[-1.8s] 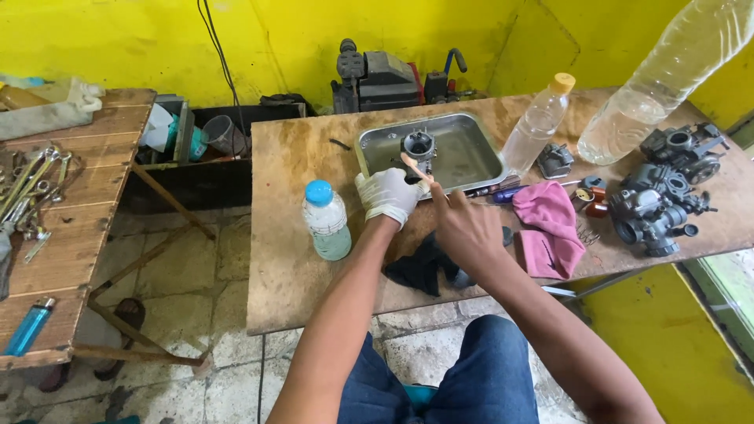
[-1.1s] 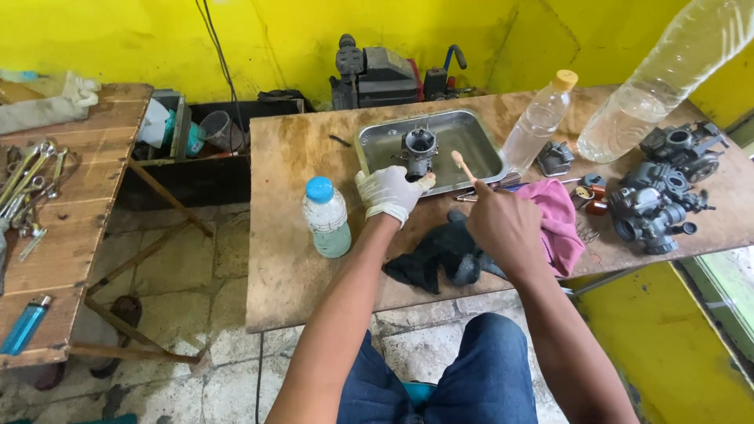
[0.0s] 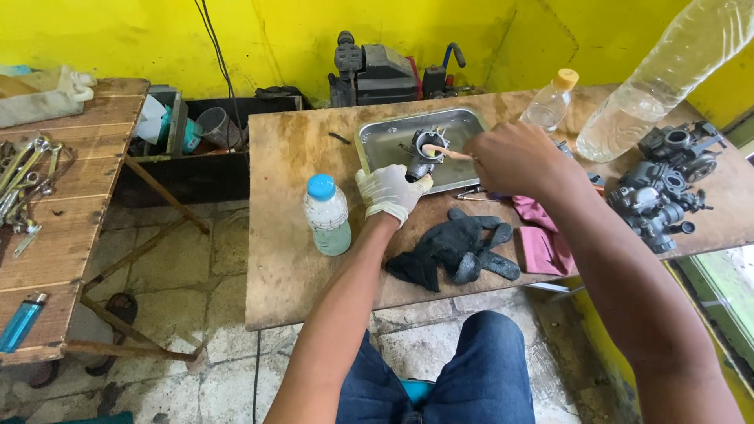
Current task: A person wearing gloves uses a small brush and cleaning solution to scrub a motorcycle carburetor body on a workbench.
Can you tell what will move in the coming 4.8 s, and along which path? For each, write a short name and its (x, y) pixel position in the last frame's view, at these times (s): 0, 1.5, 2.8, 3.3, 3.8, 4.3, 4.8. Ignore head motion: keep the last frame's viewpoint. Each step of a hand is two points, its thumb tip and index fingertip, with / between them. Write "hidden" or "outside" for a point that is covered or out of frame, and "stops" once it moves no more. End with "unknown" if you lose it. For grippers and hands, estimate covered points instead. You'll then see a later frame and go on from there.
pale pink toothbrush: (459, 155) (448, 141) (458, 151) (457, 157) (454, 134) (450, 127) (441, 153)
right hand: (483, 170)/(484, 169) (472, 134)/(464, 141) (493, 170)/(493, 170) (479, 169)/(488, 176) (469, 125)/(467, 130) (477, 140)/(470, 108) (469, 158)/(474, 161)

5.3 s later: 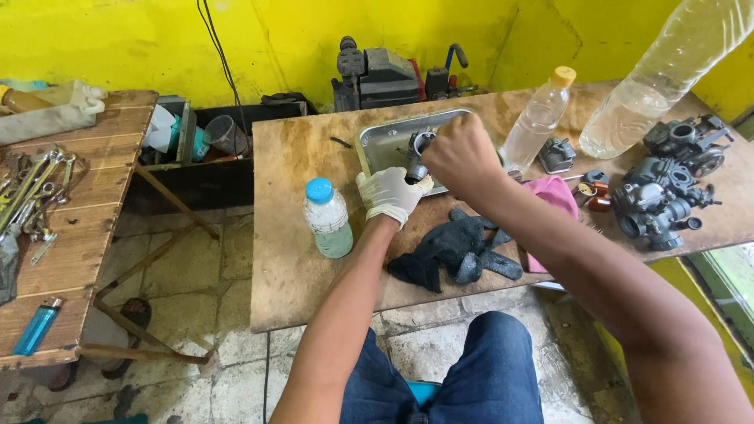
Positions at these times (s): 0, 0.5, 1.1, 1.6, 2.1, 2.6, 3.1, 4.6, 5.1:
pale pink toothbrush: hidden hidden (438, 143) (442, 128) (433, 141) (432, 143) (498, 143) (458, 156) (458, 154)
right hand: (450, 159)/(450, 162) (444, 146)/(444, 149) (440, 144)/(450, 135) (445, 134)/(435, 123) (432, 151)/(425, 144) (440, 144)/(435, 138) (513, 150)/(505, 148) (484, 180)/(474, 179) (465, 159)/(453, 152)

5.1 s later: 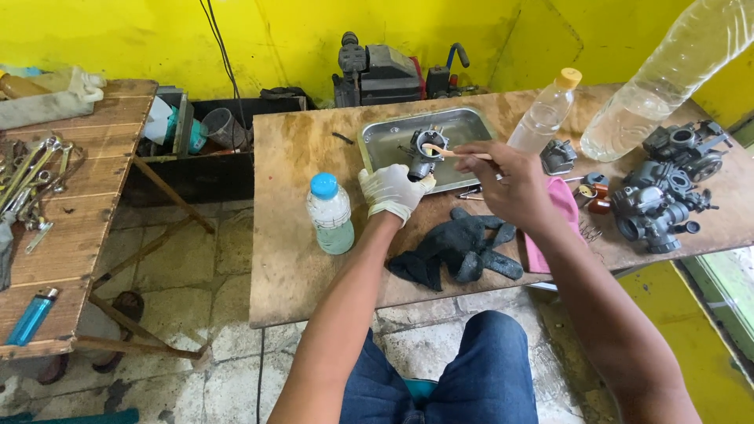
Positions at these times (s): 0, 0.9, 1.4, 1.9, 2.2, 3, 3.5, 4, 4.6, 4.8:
pale pink toothbrush: (462, 154) (459, 127) (439, 124) (459, 125) (467, 125) (468, 129) (458, 133) (449, 139) (461, 131) (454, 138)
right hand: (469, 159)/(458, 152) (464, 117)/(471, 111) (439, 129)/(429, 119) (480, 119)/(470, 110) (499, 118)/(489, 105) (493, 116)/(482, 102) (475, 117)/(466, 102) (460, 132)/(447, 108) (485, 125)/(473, 104) (475, 137)/(462, 122)

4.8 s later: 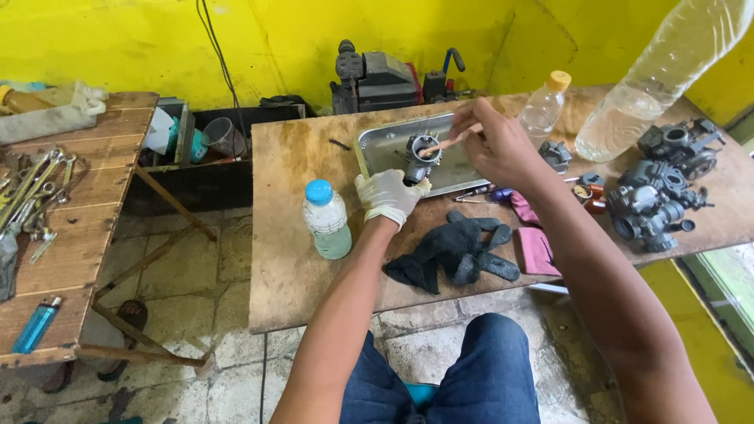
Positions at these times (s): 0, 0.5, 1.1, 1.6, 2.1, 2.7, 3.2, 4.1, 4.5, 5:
pale pink toothbrush: (448, 143) (454, 129) (460, 118) (461, 115) (463, 120) (451, 131) (489, 153) (486, 163) (470, 183) (468, 189)
left hand: (431, 181)/(406, 188) (430, 179)/(407, 194) (430, 181)/(408, 195) (430, 179)/(407, 193) (430, 181)/(408, 195) (430, 181)/(406, 194) (434, 181)/(408, 186) (431, 182)/(412, 179) (425, 182)/(409, 165) (418, 184)/(408, 160)
right hand: (468, 141)/(455, 126) (489, 116)/(469, 121) (506, 92)/(489, 103) (501, 100)/(489, 104) (509, 110)/(491, 111) (484, 128)/(465, 134) (508, 169)/(503, 161) (507, 192)/(501, 173) (485, 199)/(479, 190) (491, 209)/(484, 200)

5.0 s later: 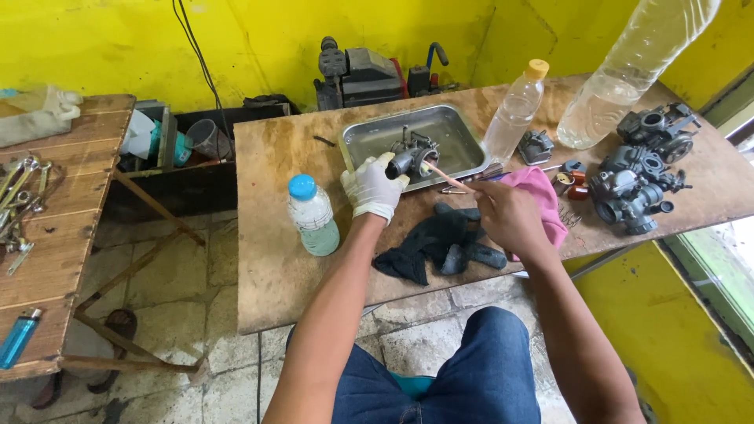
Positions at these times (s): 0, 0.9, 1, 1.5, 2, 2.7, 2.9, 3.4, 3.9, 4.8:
pale pink toothbrush: (452, 180) (465, 156) (457, 158) (450, 167) (468, 161) (452, 176) (449, 192) (448, 189) (461, 175) (473, 156)
right hand: (476, 199)/(469, 191) (483, 185)/(477, 167) (479, 191)/(471, 173) (479, 194)/(467, 182) (490, 186)/(479, 171) (479, 202)/(469, 188) (478, 216)/(468, 202) (482, 209)/(469, 197) (499, 186)/(483, 177) (507, 175)/(496, 165)

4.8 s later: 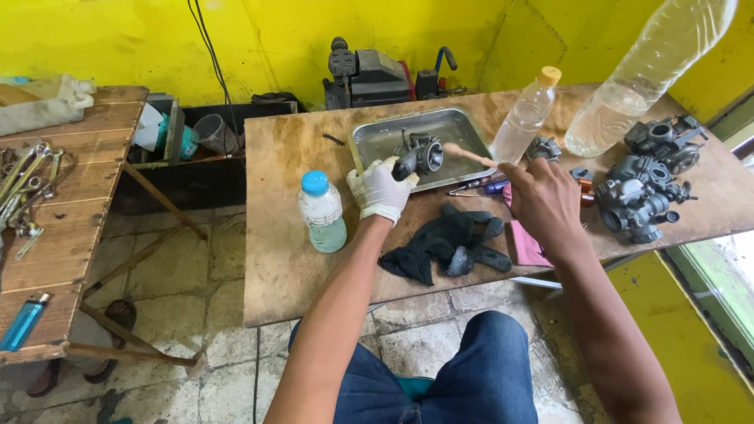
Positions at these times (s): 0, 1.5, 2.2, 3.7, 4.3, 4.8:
pale pink toothbrush: (482, 160) (463, 191) (469, 157) (446, 184) (438, 186) (436, 192)
left hand: (415, 177)/(401, 162) (418, 176)/(402, 162) (416, 178)/(403, 161) (417, 175)/(404, 155) (430, 178)/(409, 162) (432, 175)/(410, 173)
right hand: (515, 180)/(505, 170) (499, 210)/(483, 201) (501, 179)/(493, 169) (464, 219)/(456, 204) (443, 223)/(441, 201) (440, 228)/(438, 207)

